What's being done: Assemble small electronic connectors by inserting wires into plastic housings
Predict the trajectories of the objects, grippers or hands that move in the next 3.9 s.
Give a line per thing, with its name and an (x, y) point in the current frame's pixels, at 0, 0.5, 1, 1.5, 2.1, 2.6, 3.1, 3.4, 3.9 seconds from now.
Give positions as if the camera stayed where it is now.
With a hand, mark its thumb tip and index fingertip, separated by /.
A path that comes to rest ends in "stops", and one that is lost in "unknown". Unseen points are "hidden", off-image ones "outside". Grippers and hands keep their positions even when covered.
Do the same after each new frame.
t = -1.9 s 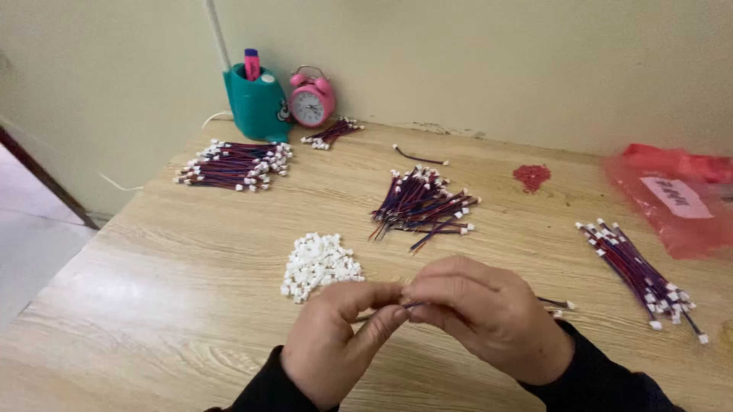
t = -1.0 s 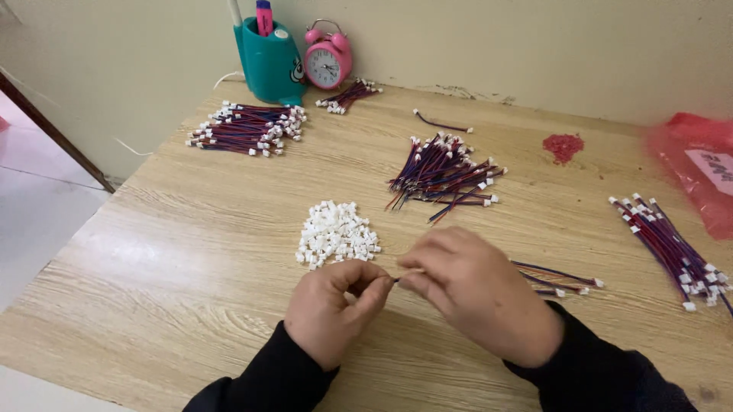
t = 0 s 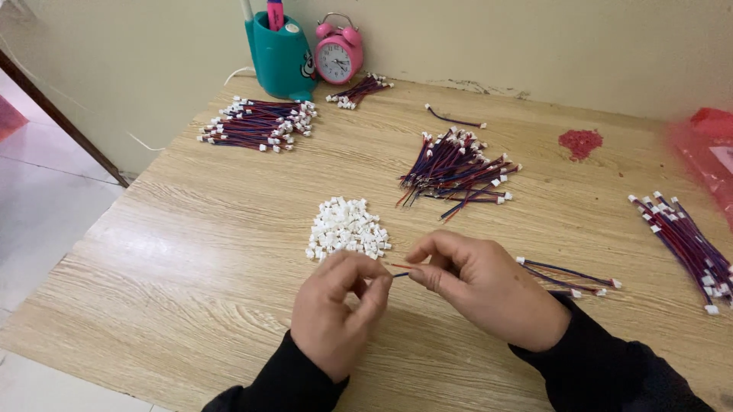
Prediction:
red and blue wire pair: (408, 271) (416, 286) (427, 274) (427, 277) (423, 282) (427, 283) (420, 283) (415, 276) (412, 269)
white plastic connector housing: hidden hidden hidden (381, 249) (399, 272) (403, 276) (407, 278) (399, 270) (389, 267)
left hand: (385, 279)/(385, 284) (361, 261)/(365, 255) (393, 247)/(387, 244) (369, 254)/(380, 245) (391, 265)/(396, 269) (394, 271)/(399, 272) (397, 275)/(405, 279) (389, 267)/(395, 270) (383, 264)/(385, 266)
right hand: (409, 273)/(409, 273) (410, 283)/(417, 292) (424, 273)/(426, 278) (426, 274)/(434, 286) (425, 281)/(434, 291) (427, 283)/(434, 291) (418, 282)/(424, 293) (412, 276)/(412, 283) (419, 279)/(426, 284)

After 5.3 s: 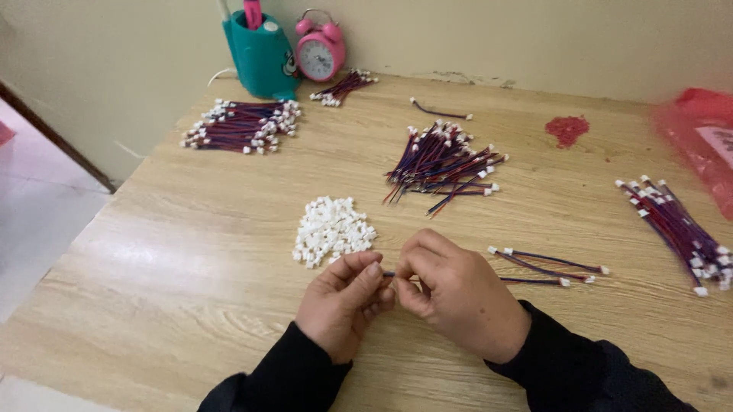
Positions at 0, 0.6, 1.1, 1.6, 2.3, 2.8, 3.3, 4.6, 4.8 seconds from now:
red and blue wire pair: (394, 276) (511, 283) (511, 283) (511, 283) (511, 283) (511, 283) hidden hidden hidden
red and blue wire pair: hidden hidden hidden hidden (450, 271) (414, 255) (386, 265) (380, 262) (379, 261)
white plastic connector housing: (379, 271) (469, 282) (469, 282) (469, 282) (469, 282) (469, 282) hidden hidden hidden
bunch of single-connector wires: hidden (468, 186) (468, 173) (459, 199) (458, 212) stops
left hand: (375, 272)/(376, 261) (388, 288)/(394, 273) (387, 280)/(382, 245) (428, 270)/(415, 216) (435, 272)/(444, 272) (367, 271)/(371, 284) (362, 266)/(373, 264) stops
right hand: (400, 277)/(408, 283) (500, 190)/(499, 182) (498, 175)/(498, 171) (475, 200)/(468, 189) (461, 272)/(453, 268) (458, 240)/(458, 209) (395, 272)/(406, 283) (388, 268)/(397, 275) (388, 266)/(396, 275)

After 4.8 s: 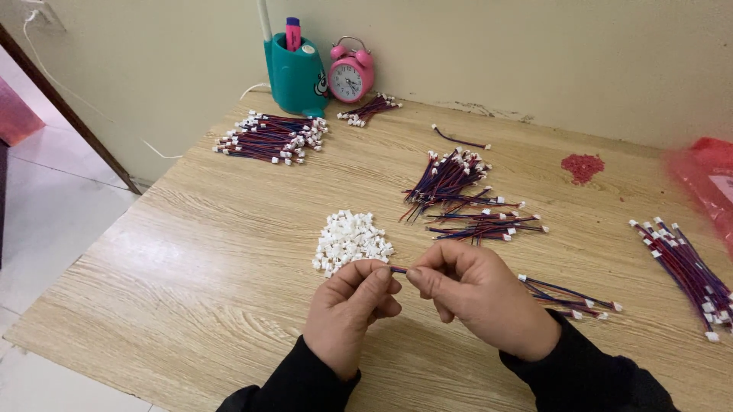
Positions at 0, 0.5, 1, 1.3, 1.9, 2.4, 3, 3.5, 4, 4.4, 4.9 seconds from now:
red and blue wire pair: (401, 270) (401, 276) (417, 278) (418, 277) (424, 279) (423, 282) stops
white plastic connector housing: hidden hidden hidden hidden (395, 268) (402, 275) (407, 277) (407, 276) (392, 271) (397, 275) (400, 277)
left hand: (384, 273)/(389, 274) (386, 278)/(387, 281) (368, 252)/(367, 242) (396, 251)/(391, 247) (393, 266)/(394, 264) (398, 282)/(400, 267) (403, 282)/(404, 279) (403, 281)/(408, 280) (386, 274)/(384, 261) (390, 278)/(390, 264) (393, 281)/(391, 267)
right hand: (410, 275)/(417, 284) (409, 277)/(401, 279) (420, 278)/(417, 281) (421, 277)/(421, 281) (422, 273)/(435, 287) (421, 277)/(430, 288) (419, 281)/(428, 292) (415, 280)/(422, 291) (419, 279)/(428, 292) stops

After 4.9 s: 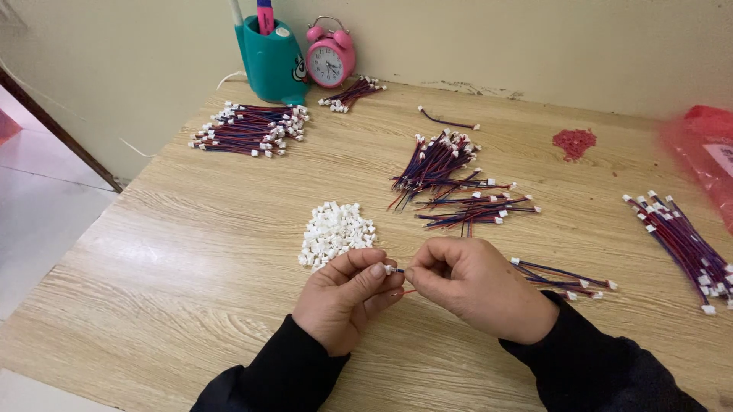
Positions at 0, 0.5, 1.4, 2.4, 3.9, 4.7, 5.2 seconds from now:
red and blue wire pair: (408, 276) (407, 274) (404, 276) (400, 271) (520, 269) hidden hidden
small bunch of double-connector wires: (564, 278) (564, 278) (564, 278) (564, 278) (530, 280) hidden hidden
left hand: (381, 274)/(379, 259) (382, 275)/(378, 260) (385, 278)/(383, 268) (379, 273)/(376, 259) (385, 285)/(391, 272) (406, 282)/(413, 272) (416, 298)/(421, 289)
right hand: (407, 273)/(417, 286) (409, 271)/(418, 284) (404, 277)/(412, 288) (409, 277)/(415, 279) (498, 299)/(503, 253) (549, 207)/(545, 194) (533, 216)/(530, 192)

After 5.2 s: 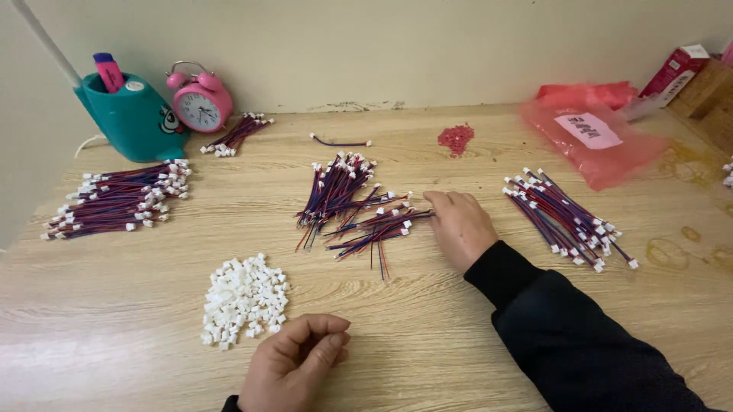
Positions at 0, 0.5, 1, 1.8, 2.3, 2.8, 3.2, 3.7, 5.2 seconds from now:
red and blue wire pair: (401, 220) (415, 211) (365, 305) (364, 306) (364, 304) (354, 337) (351, 320) (350, 320) (352, 329)
left hand: (341, 340)/(345, 327) (317, 329)/(314, 299) (376, 311)/(377, 299) (364, 311)/(367, 318) (328, 334)/(332, 347) (351, 343)/(347, 353) (328, 330)/(342, 323) (335, 326)/(339, 325) (323, 332)/(335, 316)
right hand: (436, 219)/(428, 196) (426, 207)/(420, 187) (384, 303)/(371, 275) (374, 310)/(365, 299) (396, 275)/(388, 272) (359, 344)/(361, 342) (364, 318)/(379, 331) (361, 320)/(366, 333) (354, 329)/(364, 339)

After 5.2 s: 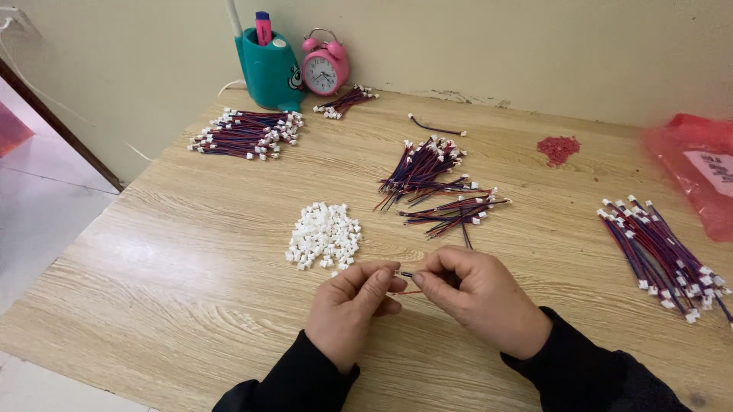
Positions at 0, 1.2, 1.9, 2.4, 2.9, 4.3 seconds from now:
red and blue wire pair: (412, 279) (410, 286) (409, 287) (408, 289) (398, 300) (405, 308)
white plastic connector housing: (396, 272) (398, 279) (396, 279) (394, 282) (386, 293) hidden
left hand: (386, 274)/(398, 267) (395, 281)/(395, 283) (393, 286)/(393, 284) (392, 285)/(390, 285) (383, 295)/(384, 300) (354, 278)/(350, 269)
right hand: (416, 277)/(422, 289) (414, 283)/(420, 295) (412, 285)/(419, 298) (411, 286)/(421, 299) (401, 298)/(403, 310) (401, 304)/(410, 315)

